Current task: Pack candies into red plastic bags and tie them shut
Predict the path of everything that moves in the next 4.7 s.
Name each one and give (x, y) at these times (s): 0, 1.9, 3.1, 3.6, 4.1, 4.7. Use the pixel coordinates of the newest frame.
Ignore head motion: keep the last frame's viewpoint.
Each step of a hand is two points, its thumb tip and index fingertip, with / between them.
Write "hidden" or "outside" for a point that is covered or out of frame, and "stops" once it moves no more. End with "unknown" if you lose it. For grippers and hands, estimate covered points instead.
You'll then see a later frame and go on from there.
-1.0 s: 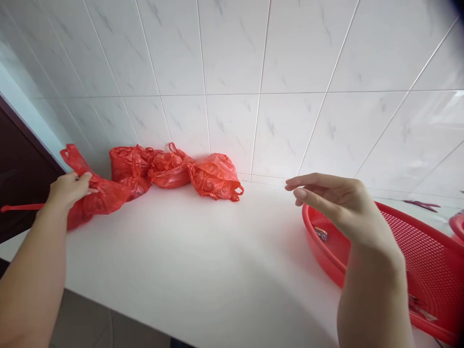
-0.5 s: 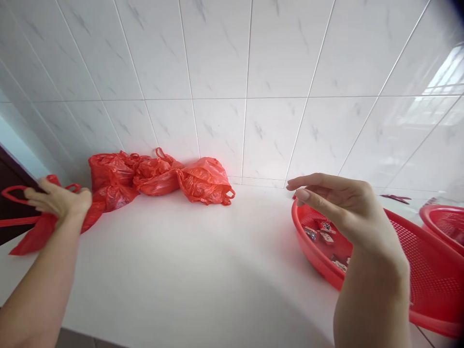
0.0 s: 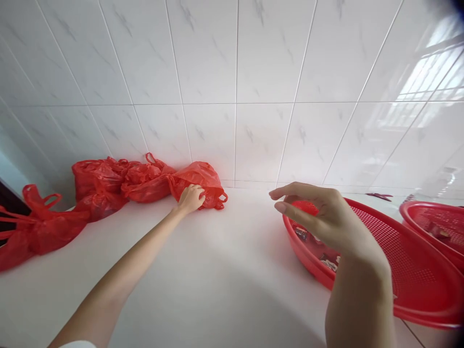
red plastic bag: hidden (239, 225) (231, 226) (221, 218) (232, 250) (228, 243)
left hand: (204, 196)/(205, 193) (214, 189)/(225, 193) (220, 202)/(224, 204) unknown
right hand: (279, 203)/(271, 199) (266, 184)/(263, 177) (243, 229)/(239, 232) (235, 229)/(225, 237) (240, 227)/(231, 233) (249, 243)/(248, 248)

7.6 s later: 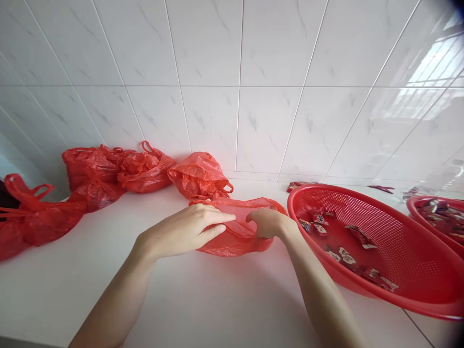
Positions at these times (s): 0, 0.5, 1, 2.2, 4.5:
red plastic bag: (236, 230) (232, 228) (235, 220) (233, 230) (245, 228)
left hand: (222, 224)/(236, 224) (221, 222)/(219, 230) (215, 221)/(206, 225) (217, 227)/(222, 224) (228, 236)/(230, 225)
right hand: (262, 237)/(247, 224) (258, 243)/(241, 231) (257, 228)/(257, 226) (256, 224)/(244, 210) (325, 259)/(317, 260)

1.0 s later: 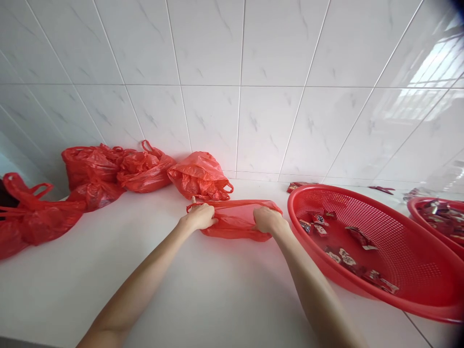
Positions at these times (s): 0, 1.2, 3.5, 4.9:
red plastic bag: (235, 220) (233, 230) (245, 229) (243, 229)
handful of wrapped candies: hidden hidden (315, 239) (300, 222)
left hand: (214, 221)/(206, 225) (217, 228)/(222, 225) (228, 237)/(230, 225) (225, 236)/(228, 224)
right hand: (257, 228)/(258, 227) (256, 225)/(244, 211) (325, 261)/(317, 261) (301, 234)/(298, 226)

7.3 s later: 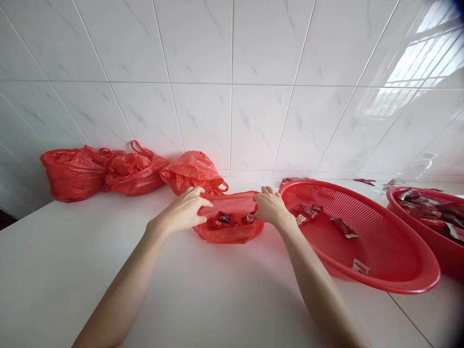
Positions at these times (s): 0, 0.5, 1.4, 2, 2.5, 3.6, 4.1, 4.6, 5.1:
red plastic bag: (229, 219) (230, 219) (226, 225) (213, 228) (231, 216) (224, 242) (235, 222) (251, 211) (246, 215)
handful of wrapped candies: (228, 220) (227, 220) (225, 233) hidden hidden hidden hidden hidden hidden
left hand: (204, 218)/(213, 209) (196, 223)/(205, 203) (226, 197)/(229, 180) (190, 178)/(182, 156) (194, 180)/(186, 153) (216, 192)/(221, 172) (226, 234)/(230, 183) (230, 233)/(238, 223) (227, 195)/(231, 181)
right hand: (258, 212)/(256, 204) (266, 206)/(260, 207) (235, 189)/(232, 189) (249, 172)/(236, 184) (258, 169)/(255, 178) (218, 202)/(235, 217) (241, 176)/(241, 193) (266, 162)/(265, 182) (247, 172)/(249, 188)

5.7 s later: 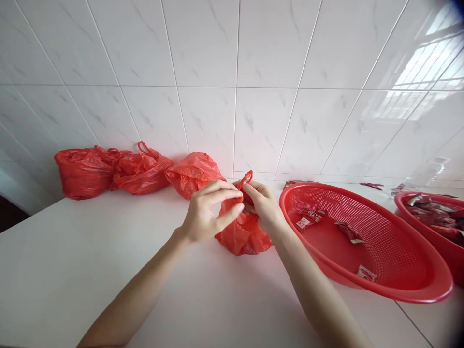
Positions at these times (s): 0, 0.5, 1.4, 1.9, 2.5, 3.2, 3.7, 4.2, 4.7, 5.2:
red plastic bag: (244, 230) (244, 230) (232, 228) (229, 229) (227, 224) (235, 235) (230, 241) (228, 230) (239, 222) (238, 225)
left hand: (241, 205)/(244, 198) (240, 203)/(232, 175) (226, 184)/(225, 179) (216, 188)/(213, 184) (211, 181)/(208, 177) (233, 189)/(232, 186) (210, 174)/(206, 167) (221, 187)/(209, 157) (248, 215)/(246, 212) (249, 215)/(245, 210)
right hand: (240, 181)/(239, 195) (239, 184)/(233, 197) (244, 190)/(242, 194) (262, 226)/(255, 232) (258, 217)/(257, 223) (227, 221)/(227, 200) (222, 224)/(225, 224) (227, 201)/(227, 214) (236, 187)/(237, 198) (235, 187)/(238, 198)

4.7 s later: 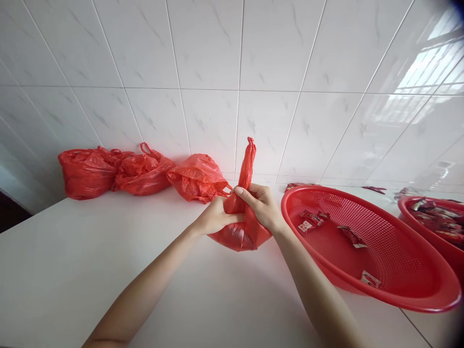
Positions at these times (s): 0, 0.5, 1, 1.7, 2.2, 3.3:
red plastic bag: (241, 224) (240, 228) (240, 225) (229, 224) (232, 218) (231, 225)
left hand: (250, 218)/(248, 214) (251, 217)/(247, 213) (247, 221)/(248, 213) (230, 188)/(222, 199) (218, 178)/(219, 184) (219, 180)/(219, 188)
right hand: (238, 189)/(239, 200) (237, 189)/(240, 201) (237, 191)/(239, 202) (229, 201)/(239, 213) (242, 188)/(236, 192) (236, 198)/(237, 208)

